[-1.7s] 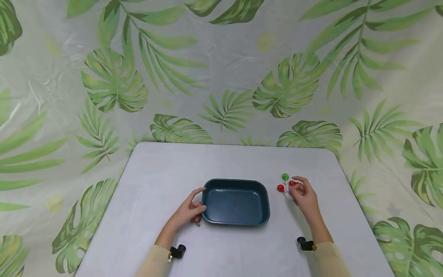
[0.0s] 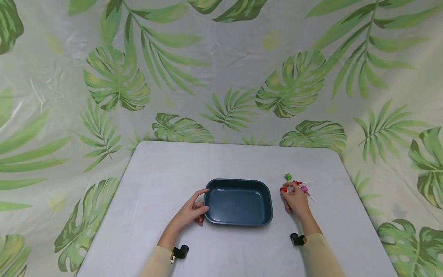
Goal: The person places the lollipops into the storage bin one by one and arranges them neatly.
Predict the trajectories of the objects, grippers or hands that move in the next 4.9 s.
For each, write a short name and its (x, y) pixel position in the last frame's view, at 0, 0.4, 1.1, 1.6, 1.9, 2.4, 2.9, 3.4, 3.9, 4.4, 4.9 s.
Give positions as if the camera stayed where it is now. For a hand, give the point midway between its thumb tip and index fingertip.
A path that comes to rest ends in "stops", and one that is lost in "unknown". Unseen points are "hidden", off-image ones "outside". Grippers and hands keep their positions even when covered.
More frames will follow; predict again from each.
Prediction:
red lollipop: (284, 190) (284, 190) (279, 182) (266, 186) (255, 189) (236, 190) (223, 192) (219, 194) (215, 198) stops
right hand: (284, 188) (284, 188) (279, 179) (267, 181) (256, 185) (237, 186) (225, 188) (220, 191) (216, 195) stops

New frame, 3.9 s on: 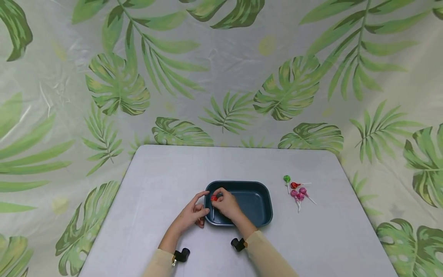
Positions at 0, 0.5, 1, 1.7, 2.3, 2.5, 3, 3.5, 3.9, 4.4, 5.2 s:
right hand: (216, 198) (216, 200) (216, 200) (217, 197) (228, 188) (236, 185) (255, 179) (276, 181) (291, 183) (300, 187) (297, 193)

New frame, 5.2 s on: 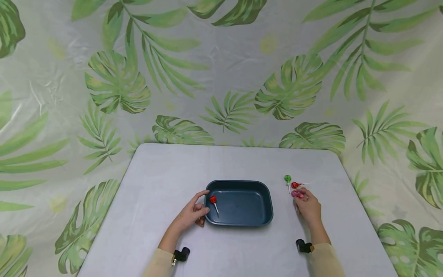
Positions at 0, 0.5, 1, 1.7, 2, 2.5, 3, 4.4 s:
pink lollipop: (294, 194) (292, 193) (291, 194) (287, 191) (272, 188) (252, 188) (240, 189) (224, 196)
right hand: (298, 193) (294, 192) (292, 193) (290, 189) (275, 185) (255, 186) (243, 187) (227, 194)

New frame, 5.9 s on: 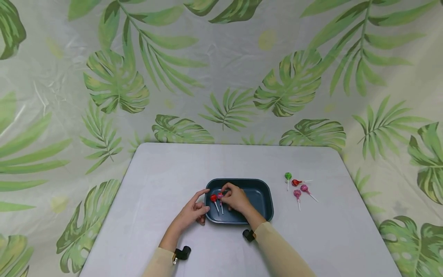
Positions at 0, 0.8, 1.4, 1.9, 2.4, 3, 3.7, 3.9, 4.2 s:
right hand: (224, 195) (237, 184) (261, 179) (281, 178) (290, 181) (300, 185) (298, 189) stops

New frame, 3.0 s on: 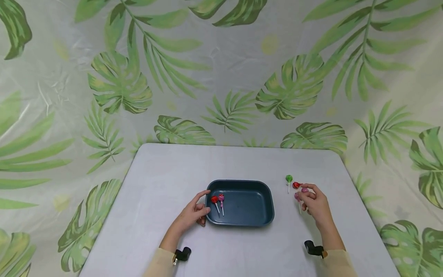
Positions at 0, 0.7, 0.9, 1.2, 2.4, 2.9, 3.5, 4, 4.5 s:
pink lollipop: (298, 198) (298, 197) (298, 197) (298, 197) (298, 198) (296, 196) (291, 187) (283, 184) (269, 184)
right hand: (301, 188) (299, 192) (298, 193) (298, 193) (299, 195) (297, 193) (292, 184) (284, 180) (270, 180)

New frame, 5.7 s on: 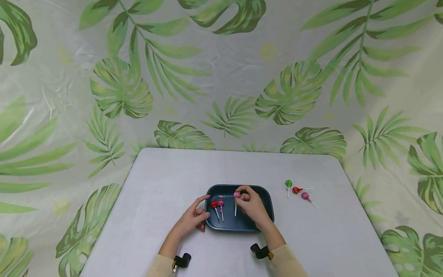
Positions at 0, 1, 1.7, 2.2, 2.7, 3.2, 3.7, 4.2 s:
pink lollipop: (237, 198) (226, 203) stops
right hand: (238, 195) (227, 200) (228, 203) (228, 203) (231, 197) (241, 192) (256, 184) (277, 180)

